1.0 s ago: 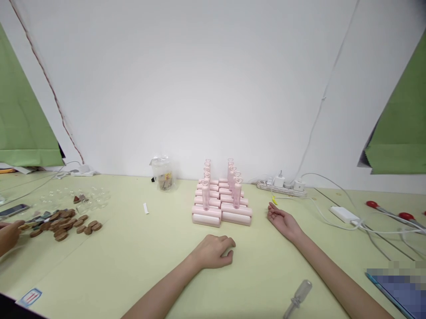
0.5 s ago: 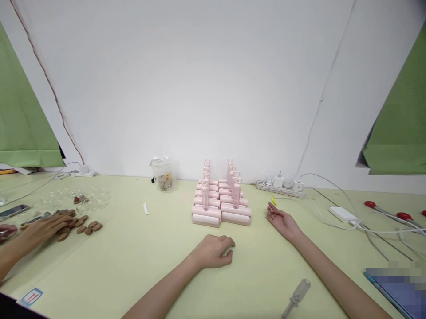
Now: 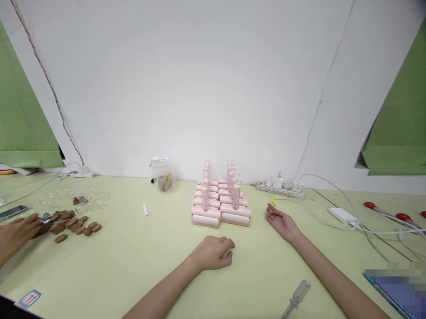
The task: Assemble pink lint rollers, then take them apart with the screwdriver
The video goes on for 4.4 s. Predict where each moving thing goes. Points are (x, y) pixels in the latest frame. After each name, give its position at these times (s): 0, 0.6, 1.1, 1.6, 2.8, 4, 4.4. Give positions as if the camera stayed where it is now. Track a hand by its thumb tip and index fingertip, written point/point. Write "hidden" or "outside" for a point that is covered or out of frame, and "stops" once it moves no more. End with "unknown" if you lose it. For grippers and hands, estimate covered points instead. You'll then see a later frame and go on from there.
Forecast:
left hand: (229, 254)/(233, 248) (229, 254)/(233, 249) (229, 254)/(233, 249) (229, 254)/(233, 249) (230, 256)/(234, 248) (230, 255)/(233, 248) (234, 259)/(232, 258)

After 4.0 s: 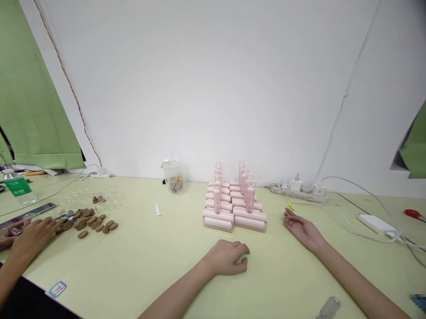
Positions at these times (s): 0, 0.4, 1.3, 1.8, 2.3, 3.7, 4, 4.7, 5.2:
left hand: (244, 261)/(247, 253) (249, 266)/(246, 265) (199, 212)/(196, 201) (196, 212)/(193, 205) unknown
right hand: (290, 208)/(285, 208) (289, 207)/(283, 206) (281, 205)/(277, 203) (263, 210)/(265, 204) (264, 213)/(265, 207) stops

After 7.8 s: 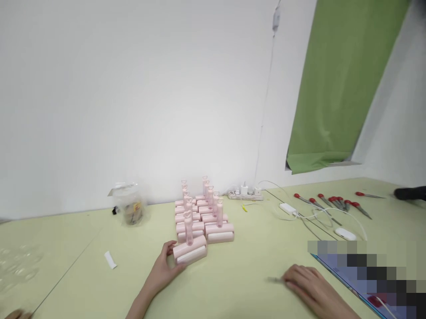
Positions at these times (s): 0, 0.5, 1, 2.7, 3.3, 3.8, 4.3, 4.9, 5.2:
clear-handled screwdriver: (280, 281) (261, 239) (277, 269) (285, 238) hidden hidden hidden (289, 277) (252, 293)
pink lint roller with white roll: (190, 251) (241, 263) (229, 266) (212, 282) (228, 287) (223, 288) (217, 288) (229, 301) (225, 283)
pink heart-loop handle cap: hidden (266, 226) (306, 266) (270, 237) (277, 241) stops
translucent pink handle tube: hidden hidden (266, 266) (243, 275) (253, 290) hidden hidden (290, 251) (290, 251)
left hand: (183, 261)/(177, 244) (232, 272)/(224, 245) (205, 245)/(214, 247) (217, 264)/(220, 273) (243, 280)/(238, 281) unknown
right hand: (288, 282)/(284, 282) (246, 237)/(245, 241) (260, 271)/(250, 260) (270, 232)/(278, 248) (255, 298)/(239, 269) unknown

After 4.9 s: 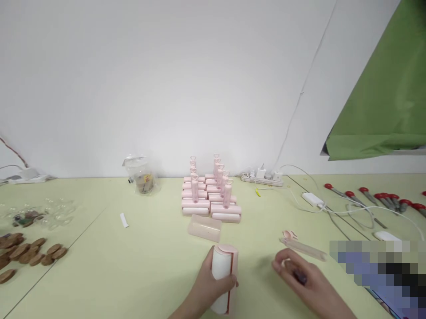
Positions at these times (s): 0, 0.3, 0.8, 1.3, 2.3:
clear-handled screwdriver: (298, 274) (250, 279) (250, 273) hidden hidden
pink lint roller with white roll: (224, 279) (223, 263) (225, 264) (254, 251) (289, 243)
left hand: (237, 276)/(229, 260) (230, 270)/(227, 251) (229, 273)/(229, 252) (258, 255)/(256, 247) (288, 251)/(281, 234)
right hand: (277, 265)/(277, 269) (247, 282)/(246, 293) (258, 280)/(250, 281) (279, 265)/(262, 240) (305, 254)/(294, 245)

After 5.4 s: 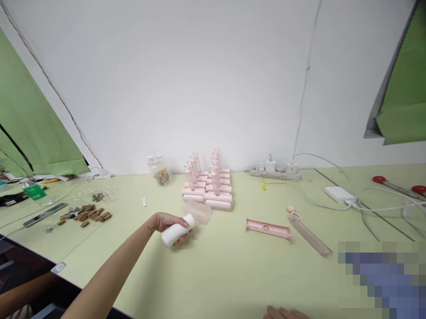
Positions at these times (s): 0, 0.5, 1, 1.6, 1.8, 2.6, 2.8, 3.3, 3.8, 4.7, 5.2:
clear-handled screwdriver: hidden hidden (223, 222) (216, 201) (214, 208) (210, 222) (210, 223) (218, 190) hidden hidden hidden
pink lint roller with white roll: (178, 230) (218, 231) (195, 218) (190, 196) (190, 201) (192, 213) (192, 215) (189, 196) (197, 202) (184, 217) (159, 202)
pink lint roller with white roll: (218, 201) (218, 201) (218, 201) (218, 201) (218, 201) (218, 201) (218, 201) (218, 201) (218, 201) (218, 201) (216, 212)
translucent pink roller cover: (198, 211) (198, 211) (198, 211) (198, 211) (198, 211) (198, 211) (198, 211) (198, 211) (198, 211) (184, 223) (158, 207)
pink heart-loop handle cap: hidden hidden (206, 170) (206, 170) (206, 170) (206, 170) (206, 170) (206, 170) (206, 170) (206, 170) (219, 183)
left hand: (189, 227)/(190, 235) (221, 247)/(227, 237) (200, 224)/(201, 215) (194, 203)/(196, 195) (192, 206)/(194, 200) (187, 217)/(196, 207) (186, 220)/(195, 213) (193, 204)/(196, 195) (209, 213)/(211, 199) (178, 224)/(192, 205) (187, 212)/(190, 192)

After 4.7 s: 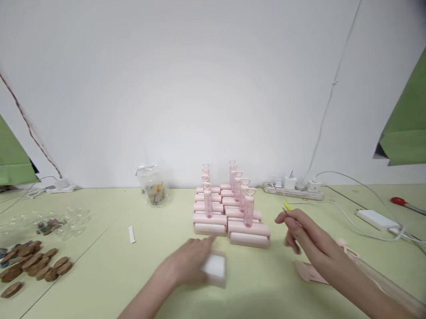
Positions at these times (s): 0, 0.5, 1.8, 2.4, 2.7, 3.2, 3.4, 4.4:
pink lint roller with white roll: (213, 267) (164, 237) stops
pink lint roller with white roll: (249, 233) (253, 252) (249, 261) (251, 262) (229, 244) (233, 253) (233, 253) (262, 301)
translucent pink roller cover: (214, 277) (164, 246) stops
pink heart-loop handle cap: (250, 194) (255, 209) hidden hidden hidden hidden (342, 246) (312, 239)
left hand: (204, 279)/(217, 241) (224, 262)/(217, 222) (245, 275)/(247, 254) (248, 278)/(257, 258) (227, 257)/(234, 236) (229, 262)/(235, 246) (229, 263)/(234, 249) outside/(261, 290)
right hand: (286, 223)/(278, 229) (273, 257)/(264, 246) (274, 265)/(297, 309) (284, 302)/outside unknown

